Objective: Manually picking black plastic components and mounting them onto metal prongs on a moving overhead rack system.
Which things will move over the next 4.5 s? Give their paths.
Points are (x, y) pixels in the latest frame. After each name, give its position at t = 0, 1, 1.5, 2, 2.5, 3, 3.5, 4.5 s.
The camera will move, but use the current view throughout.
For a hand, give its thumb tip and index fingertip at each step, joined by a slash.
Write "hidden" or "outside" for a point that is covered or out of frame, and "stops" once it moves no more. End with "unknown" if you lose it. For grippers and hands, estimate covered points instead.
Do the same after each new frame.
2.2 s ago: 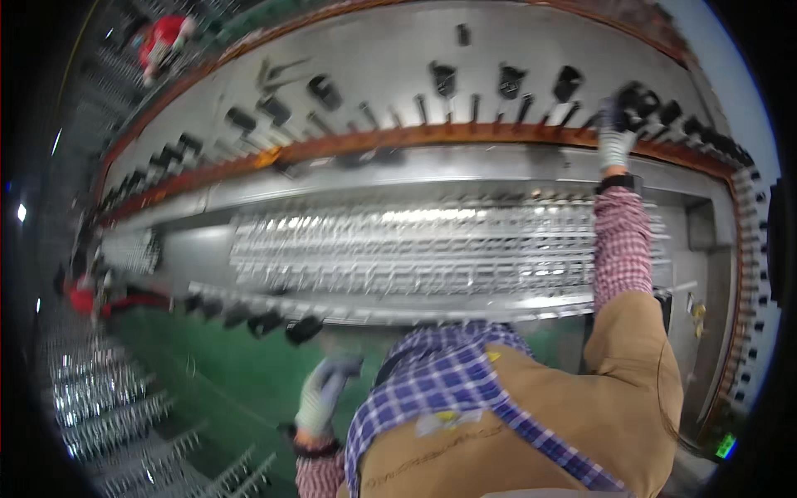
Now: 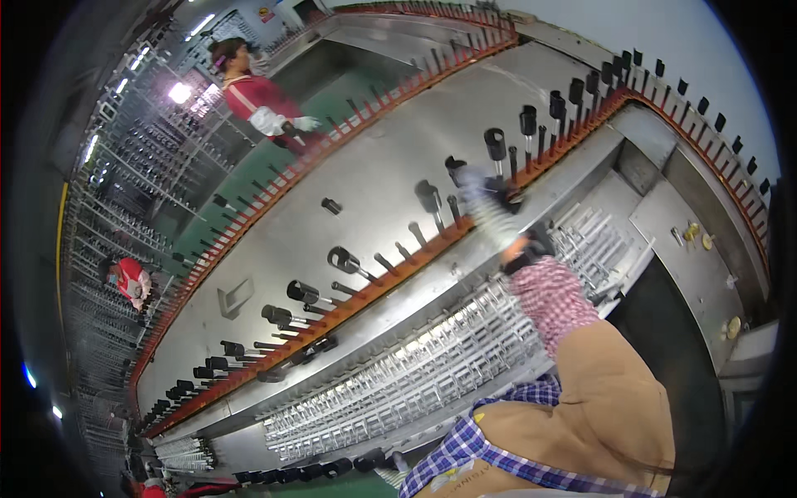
long metal rack with prongs: (417, 443) (415, 420) (417, 407) (416, 417) (418, 430) (459, 418) (445, 402) (425, 408)
black plastic component: (339, 467) (344, 433) (342, 422) (334, 439) (318, 451) (324, 444) (332, 436) (318, 439)
black plastic component: (370, 459) (383, 416) (378, 403) (363, 424) (343, 445) (352, 436) (362, 426) (342, 433)
black plastic component: (458, 171) (429, 392) (420, 382) (397, 409) (372, 438) (395, 439) (396, 411) (369, 422)
black plastic component: (501, 194) (453, 419) (476, 376) (439, 388) (406, 427) (432, 429) (437, 389) (398, 408)
black plastic component: hidden hidden hidden hidden hidden (591, 98) (480, 365) (430, 390)
black plastic component: hidden hidden hidden hidden (564, 150) (597, 132) (509, 388) (470, 371)
left hand: (388, 454)/(374, 453) (402, 417)/(395, 417) (403, 416)/(395, 414) (391, 420)/(380, 420) (372, 434)/(360, 435) (448, 429)/(428, 424) (461, 391)/(448, 390) (437, 400)/(420, 399)
right hand: (473, 192)/(464, 188) (436, 407)/(427, 410) (450, 400)/(454, 394) (504, 254)/(499, 252) (539, 143)/(536, 148) (570, 133)/(567, 126) (500, 379)/(491, 368) (576, 176)/(575, 177)

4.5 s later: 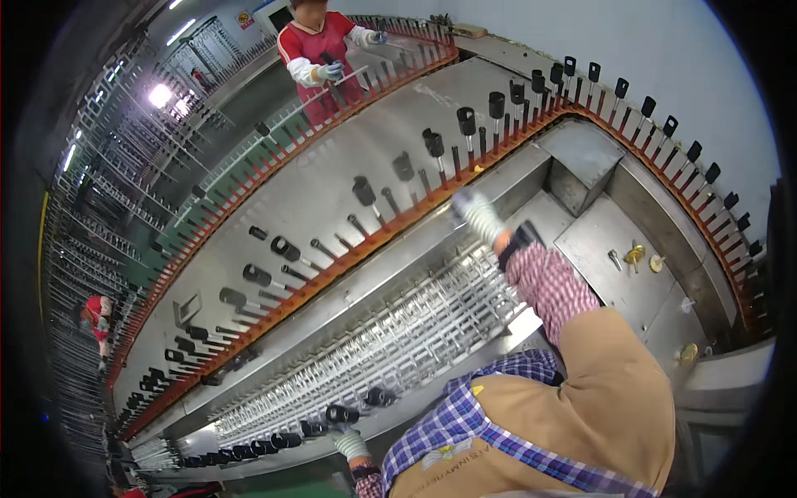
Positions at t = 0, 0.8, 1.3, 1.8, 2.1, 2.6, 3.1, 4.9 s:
long metal rack with prongs: (339, 430) (355, 451) (363, 419) (353, 408) (347, 402) (336, 421) (338, 429) outside
black plastic component: (243, 451) hidden hidden (223, 434) (226, 432) hidden hidden hidden
black plastic component: (263, 447) hidden hidden (243, 430) (245, 428) hidden hidden hidden
black plastic component: (286, 439) (280, 433) (275, 428) (266, 423) (267, 421) (270, 438) (259, 433) hidden
black plastic component: (313, 428) (306, 446) (302, 424) (300, 413) (297, 410) (292, 432) (280, 432) hidden
black plastic component: (341, 413) (332, 439) (332, 413) (332, 394) (326, 392) (316, 421) (307, 426) outside
black plastic component: (380, 397) (365, 432) (373, 401) (375, 376) (367, 376) (348, 410) (342, 419) outside
black plastic component: hidden (520, 103) (452, 255) (421, 348) (410, 350) (383, 394) (382, 409) outside
black plastic component: hidden (524, 120) (474, 279) (467, 374) (454, 325) (424, 370) (429, 388) outside
black plastic component: hidden hidden hidden hidden hidden hidden (553, 136) (127, 487)
left hand: (348, 423)/(334, 422) (358, 441)/(339, 444) (383, 395)/(374, 392) (376, 384)/(368, 379) (370, 386)/(356, 377) (360, 411)/(351, 407) (359, 418)/(358, 416) outside
right hand: (453, 204)/(457, 204) (513, 120)/(519, 119) (465, 274)/(455, 278) (451, 351)/(439, 352) (444, 347)/(452, 351) (521, 187)/(518, 189) (526, 166)/(523, 162) outside

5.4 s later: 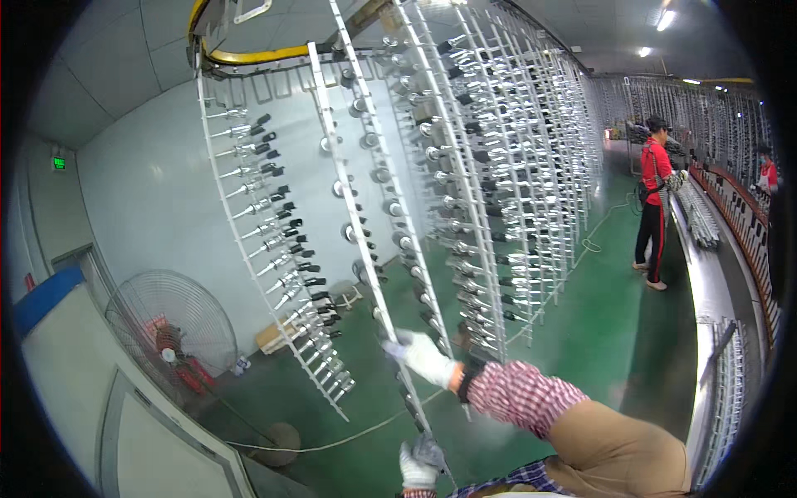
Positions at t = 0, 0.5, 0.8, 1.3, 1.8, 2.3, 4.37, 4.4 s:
long metal rack with prongs: (380, 305) (269, 255) (297, 231) (390, 223) hidden hidden hidden hidden
long metal rack with prongs: hidden hidden hidden hidden (704, 420) (702, 400) (722, 404) (724, 401)
left hand: (409, 446)/(425, 440) (372, 482)/(379, 487) (376, 475)/(383, 478) (495, 398)/(508, 401) (693, 320)/(689, 327) (717, 320)/(716, 318) (726, 297)/(724, 297) (726, 298)/(726, 298)
right hand: (389, 346)/(386, 338) (263, 232)/(266, 218) (273, 257)/(277, 245) (596, 381)/(591, 379) (708, 432)/(703, 436) (716, 418)/(710, 422) unknown

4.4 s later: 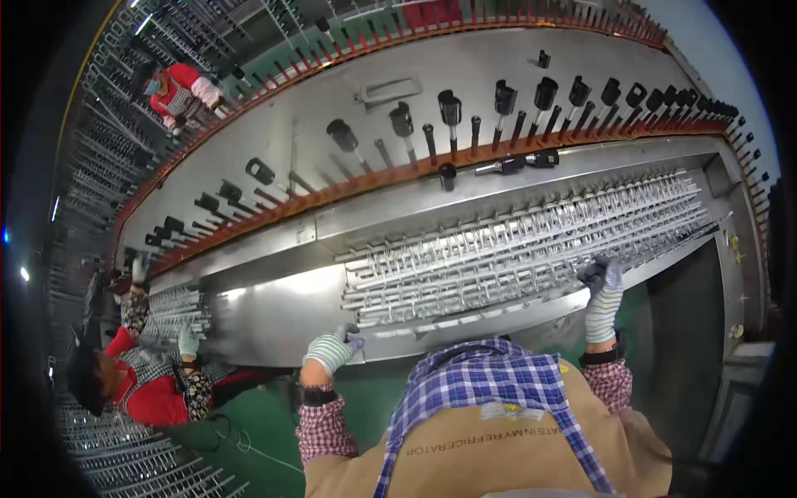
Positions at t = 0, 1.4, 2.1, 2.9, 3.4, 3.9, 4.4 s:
long metal rack with prongs: (536, 303) (575, 302) (505, 313) (540, 308) (537, 311) (537, 313) (577, 281)
black plastic component: hidden (404, 129) (355, 385) (410, 370) (421, 359) (428, 348) (602, 312)
black plastic component: hidden (398, 163) (372, 402) (403, 384) (460, 357) (456, 325) hidden
black plastic component: hidden (619, 142) (517, 315) (542, 320) (539, 317) (518, 315) hidden
left hand: (356, 335)/(348, 327) (432, 150)/(421, 151) (384, 363)/(382, 359) (434, 351)/(425, 343) (467, 331)/(462, 321) (457, 331)/(448, 322) (479, 155)/(469, 154)
right hand: (617, 266)/(599, 263) (600, 142)/(600, 138) (506, 305)/(501, 309) (503, 305)/(501, 318) (499, 314)/(501, 315) (497, 322)/(504, 313) (589, 244)/(577, 238)

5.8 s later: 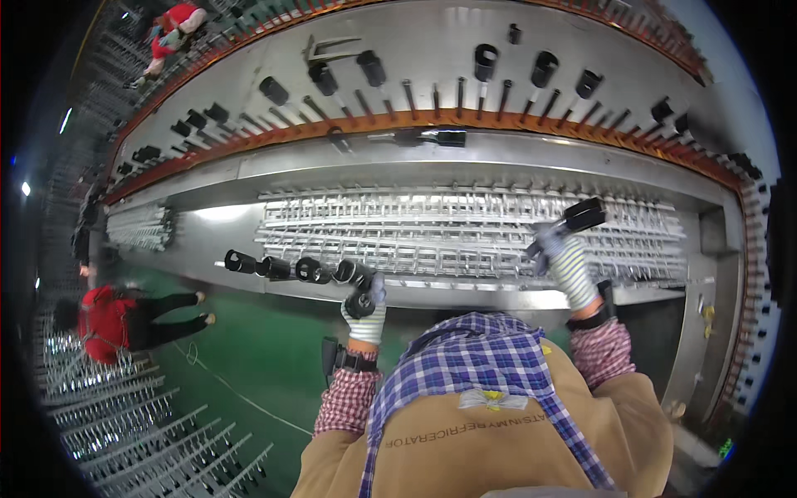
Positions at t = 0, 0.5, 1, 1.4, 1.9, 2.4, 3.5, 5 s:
long metal rack with prongs: (467, 286) (459, 275) (467, 266) (529, 285) (529, 285) (529, 285) (487, 247) (611, 281)
black plastic component: (239, 261) (219, 275) (236, 268) (290, 243) hidden hidden (329, 191) hidden
black plastic component: (274, 268) (254, 274) (269, 265) (319, 248) hidden hidden (350, 197) hidden
black plastic component: (311, 270) (296, 268) (306, 260) (347, 250) hidden hidden (369, 200) hidden
black plastic component: (352, 274) (350, 264) (355, 255) (383, 252) hidden hidden (393, 206) hidden
black plastic component: (360, 303) (380, 300) (402, 250) (417, 253) hidden hidden (418, 210) hidden
black plastic component: (583, 214) (515, 261) (456, 249) (455, 259) hidden hidden (449, 219) hidden
black plastic component: hidden hidden hidden hidden (607, 81) (588, 93) (465, 221) hidden
black plastic component: hidden hidden hidden hidden (588, 96) (576, 126) (507, 226) hidden
black plastic component: hidden hidden hidden hidden hidden (684, 134) (602, 248) hidden
left hand: (381, 281)/(374, 287) (414, 281)/(410, 270) (418, 262)/(410, 255) (561, 237)/(559, 222) (619, 108)/(611, 102) (617, 135)/(600, 122) (526, 245)/(512, 248) (687, 162)/(681, 156)
right hand: (545, 226)/(537, 236) (467, 271)/(465, 272) (458, 280)/(460, 254) (603, 224)/(593, 213) (668, 233)/(657, 226) (677, 153)/(678, 150) (573, 258)/(565, 257) (687, 243)/(678, 237)

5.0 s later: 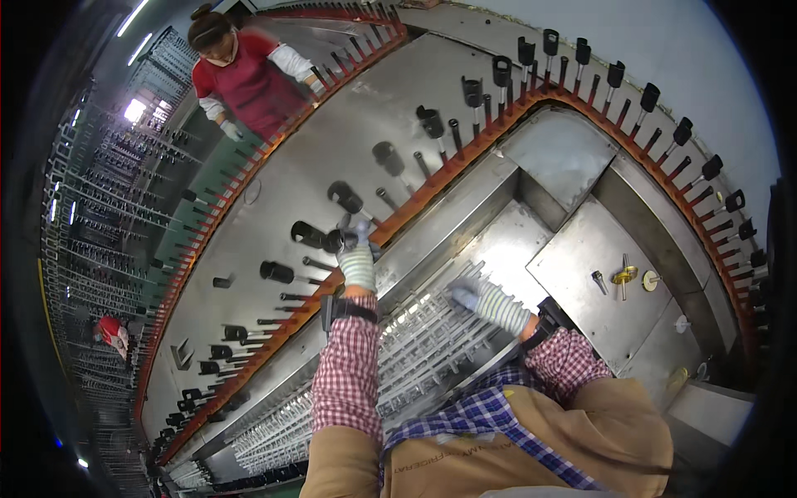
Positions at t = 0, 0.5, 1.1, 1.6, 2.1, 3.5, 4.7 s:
long metal rack with prongs: (405, 423) (405, 423) (343, 429) (343, 413) (335, 419) (340, 416) (291, 449)
black plastic component: hidden hidden (253, 451) (252, 446) (260, 445) (250, 423) hidden
black plastic component: hidden hidden (273, 444) (270, 436) (273, 438) (265, 421) (260, 484)
black plastic component: hidden hidden (298, 435) (292, 427) (292, 430) (284, 418) (263, 476)
black plastic component: (308, 234) (361, 316) (328, 420) (321, 412) (315, 418) (309, 414) (265, 464)
black plastic component: (336, 242) (357, 352) (348, 439) (355, 405) (345, 404) (338, 408) (266, 449)
black plastic component: hidden (470, 117) (405, 374) (399, 379) (384, 389) (381, 400) (270, 429)
black plastic component: hidden hidden hidden hidden hidden (451, 341) (263, 398)
black plastic component: hidden hidden hidden hidden hidden (477, 366) (254, 372)
left hand: (364, 222)/(359, 223) (359, 321)/(361, 309) (351, 424)/(351, 426) (379, 409)/(375, 401) (371, 406)/(369, 403) (364, 403)/(359, 396) (275, 457)/(273, 455)
right hand: (457, 294)/(453, 288) (464, 153)/(468, 149) (386, 400)/(395, 399) (391, 404)/(401, 398) (441, 337)/(431, 327) (461, 359)/(458, 351) (335, 416)/(332, 403)

